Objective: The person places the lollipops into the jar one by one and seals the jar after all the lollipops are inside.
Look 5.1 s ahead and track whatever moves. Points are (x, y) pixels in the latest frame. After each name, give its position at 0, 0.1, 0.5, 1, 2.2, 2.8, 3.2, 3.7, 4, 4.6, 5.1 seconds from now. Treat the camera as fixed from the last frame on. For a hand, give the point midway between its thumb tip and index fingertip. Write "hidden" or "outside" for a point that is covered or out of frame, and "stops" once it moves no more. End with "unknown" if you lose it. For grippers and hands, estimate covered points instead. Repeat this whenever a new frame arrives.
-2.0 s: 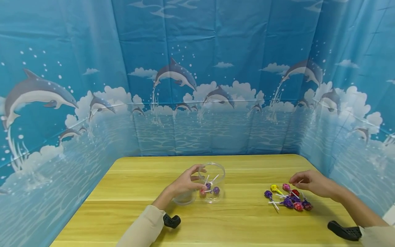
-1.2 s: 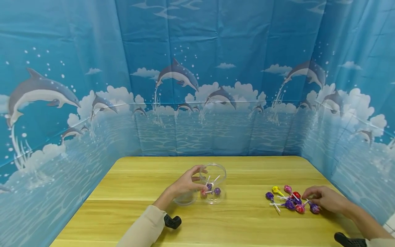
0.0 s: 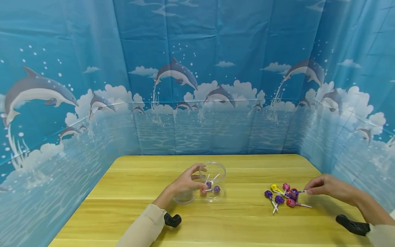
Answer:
purple lollipop: (294, 193) (293, 191) (284, 183) (265, 174) (231, 163) (211, 170) (211, 182) (211, 189) (210, 194) stops
right hand: (313, 190) (311, 189) (300, 180) (280, 172) (246, 160) (224, 165) (220, 174) (221, 179) (216, 180) (214, 175) (221, 170)

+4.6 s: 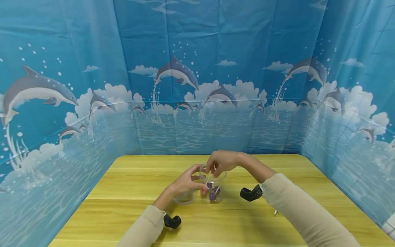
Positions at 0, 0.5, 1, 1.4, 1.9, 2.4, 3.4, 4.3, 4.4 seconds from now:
right hand: (216, 175) (222, 171) (235, 168) (244, 167) (261, 171) (277, 182) (302, 198) (314, 208) (314, 208)

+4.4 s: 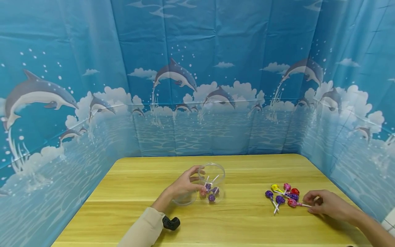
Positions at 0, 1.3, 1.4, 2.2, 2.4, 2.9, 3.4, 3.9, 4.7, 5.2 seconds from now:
pink lollipop: (293, 203) (284, 192) (282, 191) (268, 182) (265, 180) (255, 177) (247, 173) (239, 167) (223, 165) (208, 172)
right hand: (312, 207) (302, 192) (299, 191) (285, 182) (281, 180) (271, 176) (264, 171) (256, 166) (239, 163) (222, 168)

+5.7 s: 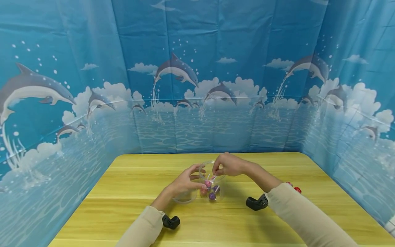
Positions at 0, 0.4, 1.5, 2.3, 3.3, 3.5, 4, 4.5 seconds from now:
right hand: (220, 175) (219, 176) (224, 169) (242, 169) (273, 180) (278, 184) (286, 192) (285, 192)

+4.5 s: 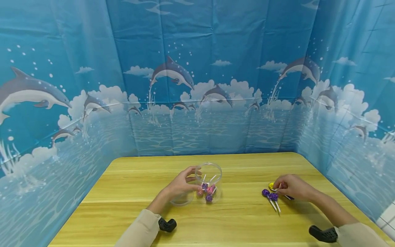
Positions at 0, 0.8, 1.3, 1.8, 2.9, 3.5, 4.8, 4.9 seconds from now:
pink lollipop: hidden (281, 186) (272, 179) (259, 172) (232, 161) (213, 165) (202, 193) (202, 193)
right hand: (281, 191) (286, 178) (283, 170) (274, 163) (247, 152) (226, 155) (206, 178) (206, 178)

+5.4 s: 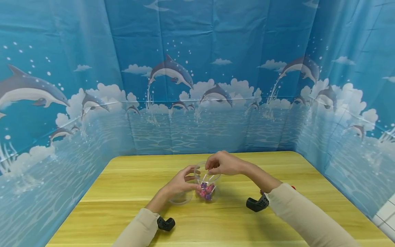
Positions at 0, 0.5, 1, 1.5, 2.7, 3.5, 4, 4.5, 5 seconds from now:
purple lollipop: (289, 194) (289, 194) (289, 194) (289, 194) (287, 196) (279, 184) (265, 179) (255, 174) (243, 169)
right hand: (213, 173) (231, 165) (246, 166) (262, 171) (278, 190) (284, 174) (272, 168) (262, 164) (251, 159)

